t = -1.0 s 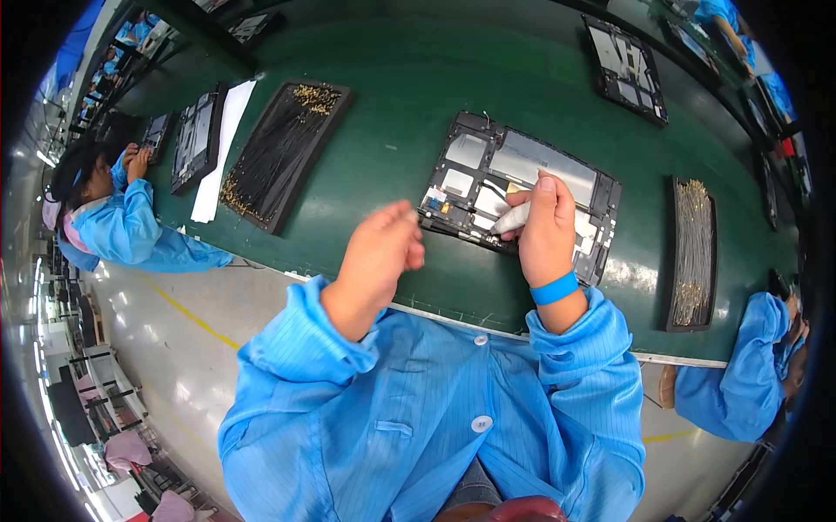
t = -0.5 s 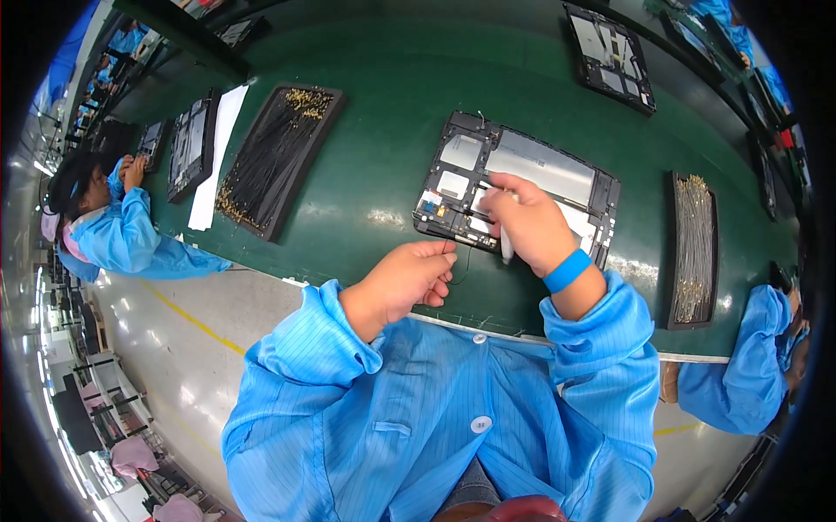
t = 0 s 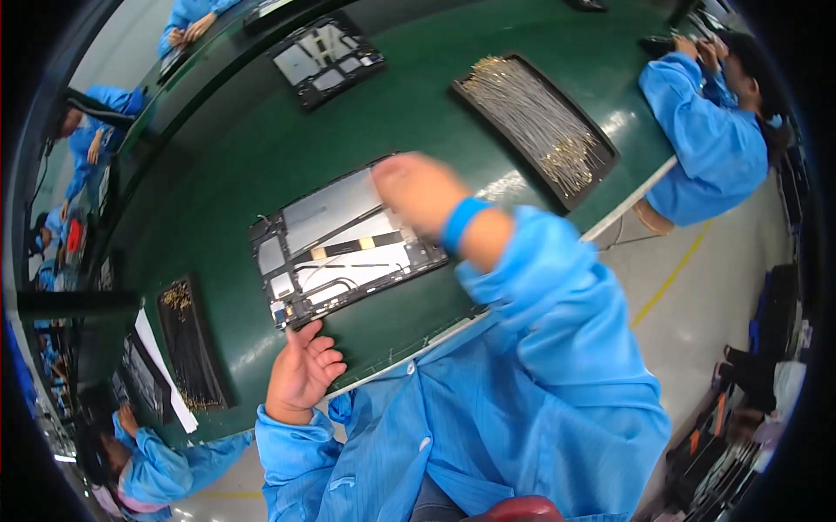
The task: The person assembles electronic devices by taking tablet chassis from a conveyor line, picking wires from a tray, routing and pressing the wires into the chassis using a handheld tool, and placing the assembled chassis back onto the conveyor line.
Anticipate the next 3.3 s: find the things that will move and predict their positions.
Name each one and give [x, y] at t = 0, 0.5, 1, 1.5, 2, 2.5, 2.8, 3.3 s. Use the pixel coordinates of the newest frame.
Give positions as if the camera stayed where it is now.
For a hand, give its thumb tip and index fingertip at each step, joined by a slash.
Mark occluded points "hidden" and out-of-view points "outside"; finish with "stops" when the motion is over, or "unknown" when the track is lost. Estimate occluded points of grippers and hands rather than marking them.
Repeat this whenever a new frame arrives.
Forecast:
small white pressing tool: hidden hidden hidden [474, 289] [424, 262] [409, 267] stops
left hand: [291, 332]/[319, 325] [283, 328]/[321, 322] [396, 353]/[385, 322] [398, 306]/[394, 294] [384, 293]/[380, 287] stops
right hand: [385, 181]/[385, 185] [585, 164]/[588, 164] [520, 256]/[507, 256] [447, 245]/[438, 245] [442, 226]/[433, 202] [420, 246]/[420, 217] [419, 247]/[418, 222] [409, 247]/[409, 226]

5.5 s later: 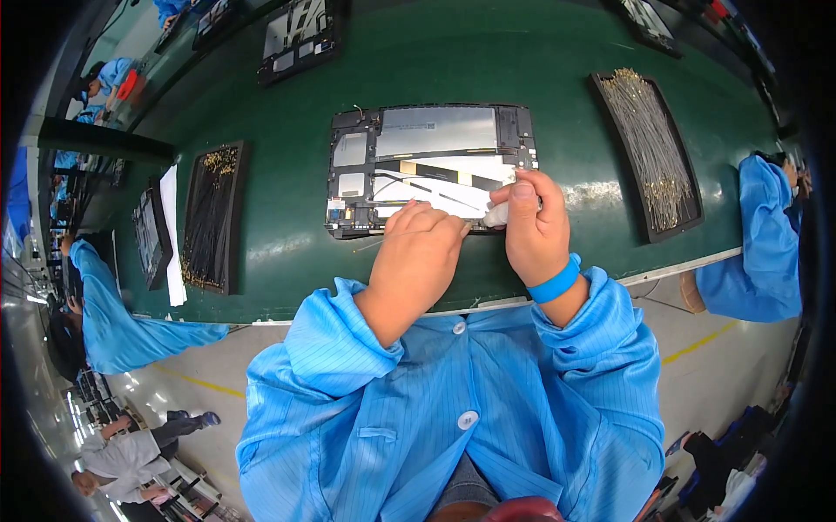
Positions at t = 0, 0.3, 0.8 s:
small white pressing tool: [496, 215] [479, 221] [566, 260]
left hand: [461, 233]/[457, 230] [454, 234]/[453, 225] [336, 179]/[349, 183]
right hand: [511, 191]/[511, 178] [457, 205]/[463, 199] [543, 209]/[537, 222]

